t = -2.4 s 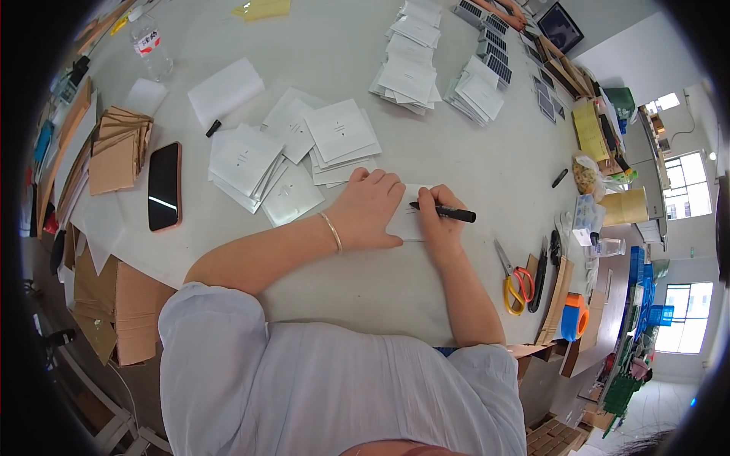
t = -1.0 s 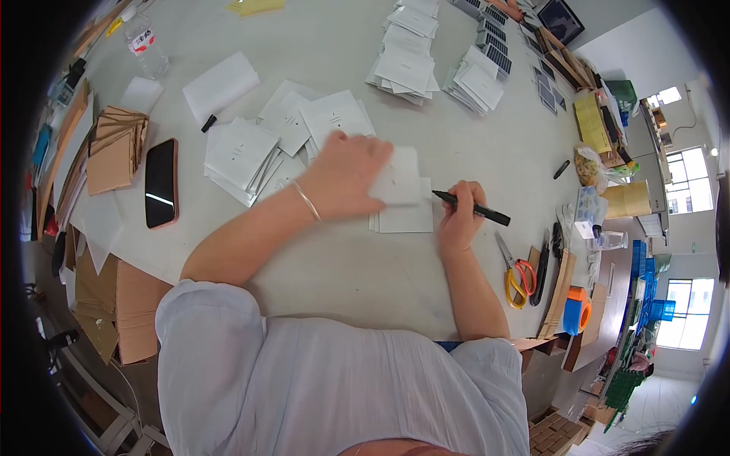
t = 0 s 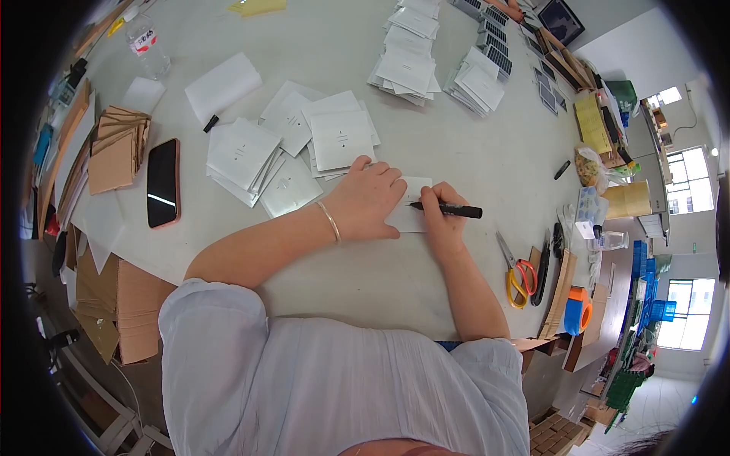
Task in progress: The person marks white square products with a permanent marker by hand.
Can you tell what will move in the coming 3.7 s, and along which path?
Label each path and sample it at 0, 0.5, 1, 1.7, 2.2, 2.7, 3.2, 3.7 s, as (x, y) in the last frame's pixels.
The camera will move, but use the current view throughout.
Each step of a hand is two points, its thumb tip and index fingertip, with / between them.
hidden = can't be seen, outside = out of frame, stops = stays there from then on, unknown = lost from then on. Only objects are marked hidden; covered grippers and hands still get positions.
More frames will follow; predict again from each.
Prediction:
black permanent marker: (451, 210) (451, 214) (484, 209) (482, 199) (480, 198) (474, 194) (472, 195) (461, 200)
white square panel: (406, 205) (406, 205) (406, 205) (329, 126) (338, 129) stops
left hand: (392, 235)/(396, 191) (393, 235)/(397, 190) (399, 226)/(411, 184) (387, 183)/(383, 137) (401, 231)/(414, 180) (399, 226)/(411, 182) (398, 232)/(410, 177) (392, 229)/(396, 177)
right hand: (422, 190)/(429, 204) (423, 197)/(429, 209) (475, 189)/(472, 200) (481, 173)/(470, 189) (473, 175)/(468, 179) (465, 177)/(465, 172) (456, 183)/(462, 171) (434, 187)/(440, 183)

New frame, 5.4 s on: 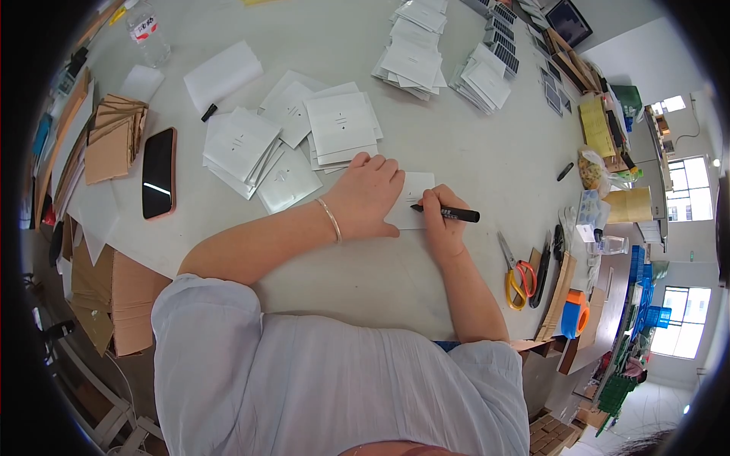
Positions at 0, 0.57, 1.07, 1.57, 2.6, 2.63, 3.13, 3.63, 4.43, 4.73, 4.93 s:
black permanent marker: (449, 212) (474, 211) (449, 201) (452, 205) (475, 205) (472, 204) (445, 202) (446, 208) (473, 204) (443, 202) (439, 202)
white square panel: (408, 201) (410, 199) (351, 124) (351, 124) (351, 124) (351, 124) hidden hidden hidden hidden hidden
white square panel: hidden hidden (407, 200) (407, 200) (402, 176) (395, 163) (348, 123) (348, 123) (348, 123) hidden hidden
white square panel: hidden hidden hidden hidden (408, 206) (408, 206) (408, 206) (408, 206) (404, 183) (355, 126) (353, 126)
right hand: (426, 194)/(426, 204) (466, 187)/(458, 196) (428, 182)/(430, 194) (430, 186)/(432, 198) (466, 182)/(460, 192) (462, 181)/(456, 191) (423, 183)/(426, 194) (423, 191)/(426, 204) (461, 183)/(457, 192) (421, 184)/(423, 195) (416, 185)/(419, 192)

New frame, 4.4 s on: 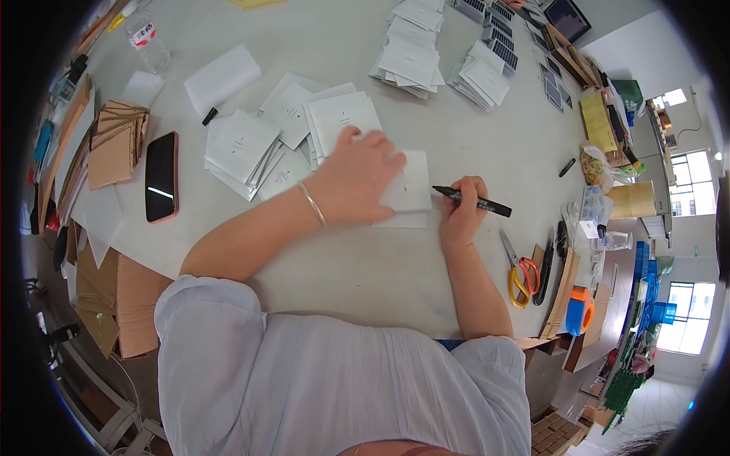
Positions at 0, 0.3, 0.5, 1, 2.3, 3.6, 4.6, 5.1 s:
black permanent marker: (473, 201) (443, 200) (439, 200) (442, 209) (485, 196) (486, 191) (447, 89) (451, 93)
white square panel: (401, 181) (352, 126) (350, 126) (350, 126) (350, 126) hidden hidden hidden
white square panel: (400, 218) (400, 218) (400, 218) (400, 218) (408, 181) (305, 114) (309, 117) (311, 118)
stack of white square panels: (407, 64) (407, 64) (407, 64) (407, 64) (407, 64) (407, 64) (412, 67) (418, 77)
left hand: (382, 203)/(389, 165) (355, 160)/(359, 126) (385, 210)/(386, 177) (382, 229)/(379, 195) (385, 205)/(389, 167) (362, 152)/(367, 137) (402, 53)/(379, 68) (412, 82)/(401, 92)
right hand: (461, 180)/(457, 189) (420, 182)/(423, 193) (415, 183)/(419, 190) (417, 191)/(423, 203) (479, 176)/(473, 186) (490, 171)/(479, 180) (432, 79)/(447, 72) (430, 88)/(446, 77)

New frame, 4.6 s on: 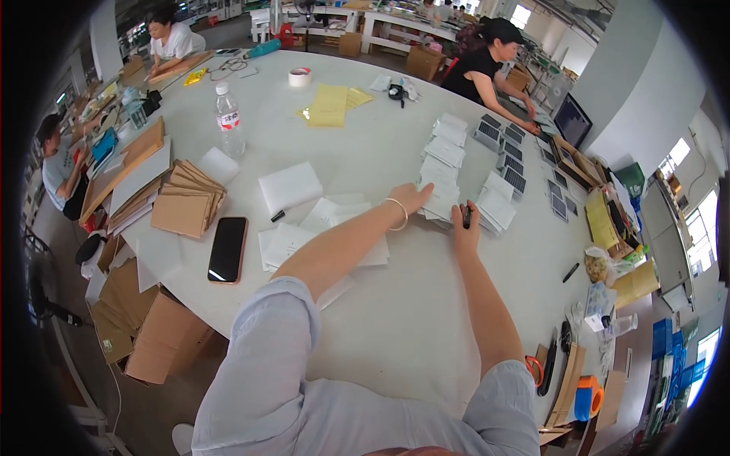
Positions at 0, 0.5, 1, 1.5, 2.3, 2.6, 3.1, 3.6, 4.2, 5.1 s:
black permanent marker: (467, 217) (469, 221) (490, 286) (475, 289) (491, 278) (481, 265) (475, 265) (479, 269) (476, 276) (477, 268)
stack of white square panels: (439, 199) (442, 209) (455, 275) (450, 274) (457, 271) (449, 262) stops
white square panel: hidden hidden hidden (445, 268) (448, 266) (442, 266) (442, 266) (442, 266) (442, 266) (375, 220)
left hand: (432, 186)/(413, 198) (439, 212)/(429, 220) (458, 291)/(438, 275) (447, 302)/(442, 238) (445, 295)/(459, 237) (435, 295)/(446, 239) (436, 292)/(441, 242) (435, 293)/(441, 246) (435, 292)/(441, 246) (373, 245)/(377, 211)
right hand: (454, 209)/(467, 201) (453, 217)/(466, 206) (468, 279)/(483, 261) (466, 283)/(478, 268) (485, 262)/(484, 252) (466, 246)/(464, 246) (454, 247)/(457, 260) (457, 252)/(461, 266) (455, 258)/(460, 272) (457, 249)/(461, 262)

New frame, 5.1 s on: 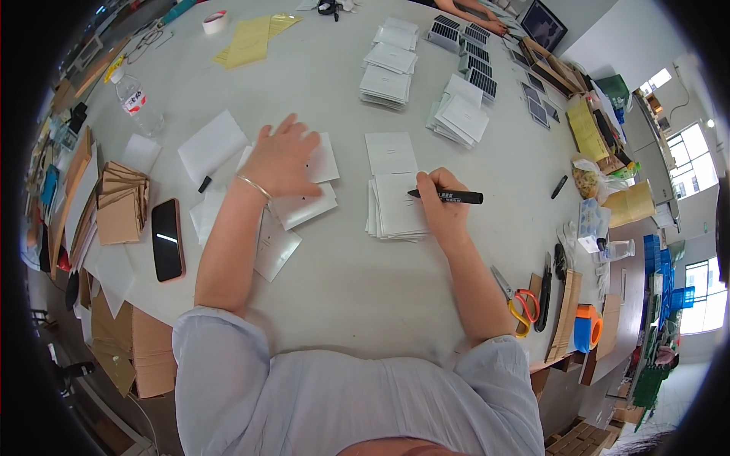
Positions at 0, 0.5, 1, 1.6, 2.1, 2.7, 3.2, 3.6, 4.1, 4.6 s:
black permanent marker: (448, 196) (448, 199) (445, 206) (464, 197) (445, 200) (444, 205) (452, 204) (448, 198) (442, 200) (444, 205)
white square panel: (401, 203) (401, 203) (401, 203) (390, 183) (318, 158) (318, 158) (318, 158) (318, 158) hidden hidden
white square panel: hidden hidden hidden hidden (402, 203) (402, 203) (402, 201) (317, 157) (343, 158) (343, 158)
left hand: (316, 188)/(314, 146) (392, 236)/(395, 192) (389, 232)/(391, 190) (370, 211)/(370, 170) (365, 209)/(365, 165) (387, 230)/(388, 191) (385, 228)/(387, 189) (307, 186)/(304, 147) (389, 234)/(391, 192) (388, 230)/(388, 191)
right hand: (420, 176)/(427, 191) (420, 180)/(427, 194) (415, 188)/(425, 203) (438, 176)/(439, 193) (417, 181)/(424, 194) (413, 190)/(423, 203) (423, 185)/(429, 201) (422, 178)/(426, 192) (415, 181)/(423, 194) (415, 188)/(424, 203)

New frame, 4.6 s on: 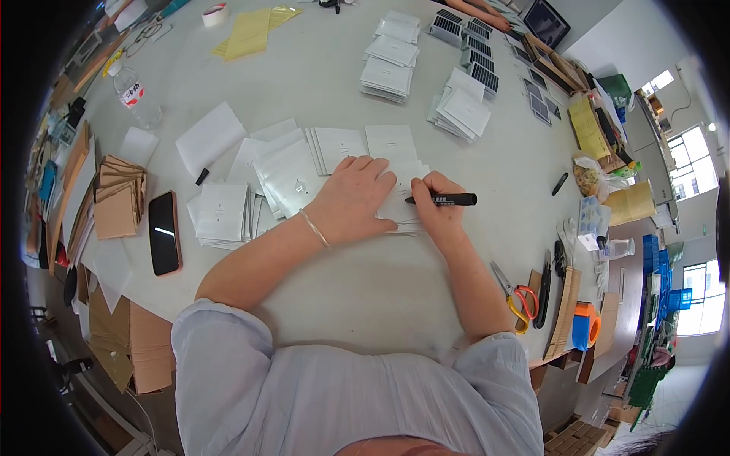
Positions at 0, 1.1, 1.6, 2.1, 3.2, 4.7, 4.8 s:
white square panel: hidden hidden hidden hidden (402, 195) (346, 144) (337, 146)
left hand: (387, 224)/(388, 185) (378, 214)/(382, 169) (385, 223)/(385, 183) (386, 224)/(384, 184) (392, 225)/(393, 179) (337, 178)/(332, 141) (328, 176)/(324, 138)
right hand: (415, 182)/(424, 196) (411, 176)/(418, 186) (415, 179)/(424, 192) (412, 181)/(423, 195) (416, 172)/(423, 185) (430, 170)/(433, 186) (418, 173)/(424, 188)

